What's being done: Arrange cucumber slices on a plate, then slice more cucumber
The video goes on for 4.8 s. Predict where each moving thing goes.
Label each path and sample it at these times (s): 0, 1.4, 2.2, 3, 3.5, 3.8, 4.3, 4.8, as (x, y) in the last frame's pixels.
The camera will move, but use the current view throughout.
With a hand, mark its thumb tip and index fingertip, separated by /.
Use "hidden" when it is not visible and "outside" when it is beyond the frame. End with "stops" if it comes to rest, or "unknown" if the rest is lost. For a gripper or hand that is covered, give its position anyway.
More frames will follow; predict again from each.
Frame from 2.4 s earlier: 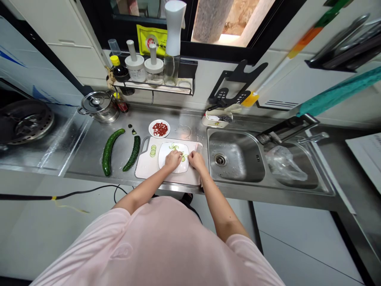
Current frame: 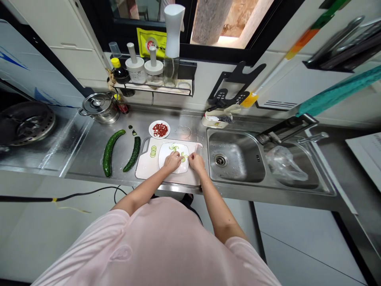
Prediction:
thin cucumber slice: (153, 155) (153, 155) (153, 155) (152, 154) (153, 154) (153, 154) (154, 152) (166, 150)
left hand: (181, 160)/(184, 158) (181, 161)/(183, 159) (162, 161)/(164, 159) (152, 156)/(150, 155) (151, 156)/(150, 154) (151, 156)/(150, 155) (153, 153)/(153, 152) (164, 151)/(165, 149)
right hand: (190, 157)/(190, 158) (188, 158)/(190, 157) (188, 160)/(187, 160) (189, 164)/(188, 164) (188, 163)/(187, 163) (187, 163)/(186, 163) (186, 163)/(185, 163) (176, 155)/(174, 151)

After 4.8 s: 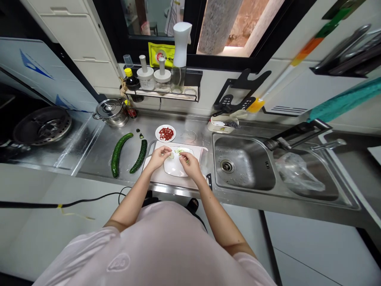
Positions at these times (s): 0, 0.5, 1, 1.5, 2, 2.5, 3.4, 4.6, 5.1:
thin cucumber slice: (171, 153) (176, 154) (178, 153) (179, 153) (180, 153) (180, 152) (179, 160) (179, 167) (178, 168)
left hand: (170, 153)/(171, 151) (174, 153)/(175, 151) (179, 155)/(177, 154) (179, 155)/(177, 154) (179, 154)/(177, 151) (180, 154)/(176, 147) (180, 163)/(178, 156) (176, 168)/(179, 165) (176, 168)/(177, 166)
right hand: (181, 157)/(179, 154) (178, 155)/(177, 156) (179, 153)/(180, 154) (180, 154)/(181, 156) (181, 155)/(181, 156) (180, 155)/(181, 157) (179, 164)/(181, 166) (181, 172)/(181, 171) (180, 172)/(178, 170)

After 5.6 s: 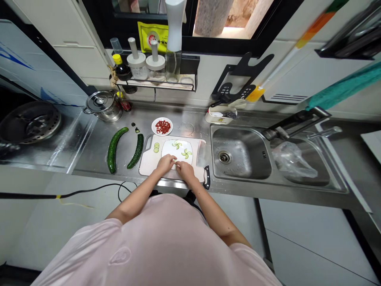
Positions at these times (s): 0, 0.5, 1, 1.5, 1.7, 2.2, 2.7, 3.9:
left hand: (173, 162)/(176, 159) (174, 162)/(176, 160) (174, 162)/(176, 160) (174, 162)/(176, 160) (173, 162)/(176, 160) (173, 162)/(176, 160) (173, 162)/(176, 160) (156, 151)/(154, 149)

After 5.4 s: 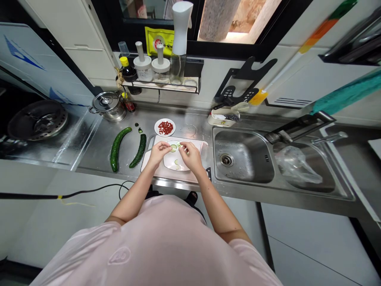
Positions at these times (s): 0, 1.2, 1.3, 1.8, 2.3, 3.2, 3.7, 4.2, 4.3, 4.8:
thin cucumber slice: (173, 148) (176, 147) (176, 146) (174, 146) (177, 147) (178, 148) (177, 157) (177, 162) stops
left hand: (172, 148)/(169, 146) (173, 144)/(178, 143) (175, 146)/(176, 142) (177, 150)/(174, 141) (177, 150)/(173, 147) (178, 153)/(175, 147) (176, 161)/(176, 157) (174, 163)/(176, 162) stops
right hand: (181, 148)/(179, 144) (180, 144)/(178, 147) (179, 145)/(178, 147) (180, 146)/(179, 148) (180, 146)/(179, 148) (181, 150)/(181, 152) (181, 158)/(180, 159) (181, 161)/(180, 162) stops

